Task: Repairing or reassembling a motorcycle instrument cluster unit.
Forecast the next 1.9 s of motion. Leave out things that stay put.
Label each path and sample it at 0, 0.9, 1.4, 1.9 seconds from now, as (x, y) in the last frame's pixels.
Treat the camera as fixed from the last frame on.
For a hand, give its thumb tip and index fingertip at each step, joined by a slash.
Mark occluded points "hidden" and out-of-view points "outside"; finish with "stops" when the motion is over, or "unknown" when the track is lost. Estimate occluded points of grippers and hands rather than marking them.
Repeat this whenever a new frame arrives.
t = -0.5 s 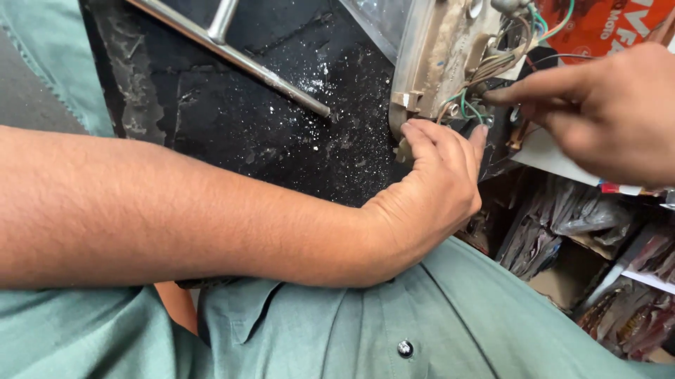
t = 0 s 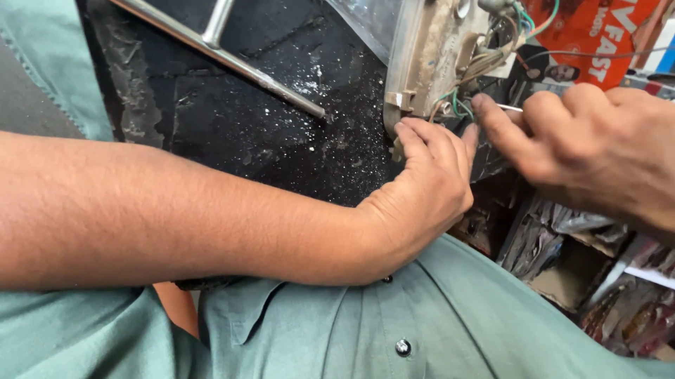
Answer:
left hand: (439, 165)/(468, 113) (444, 164)/(464, 114) (439, 168)/(475, 123) (442, 170)/(480, 120)
right hand: (527, 126)/(489, 98) (522, 122)/(491, 89) (547, 103)/(534, 86) (561, 115)/(545, 101)

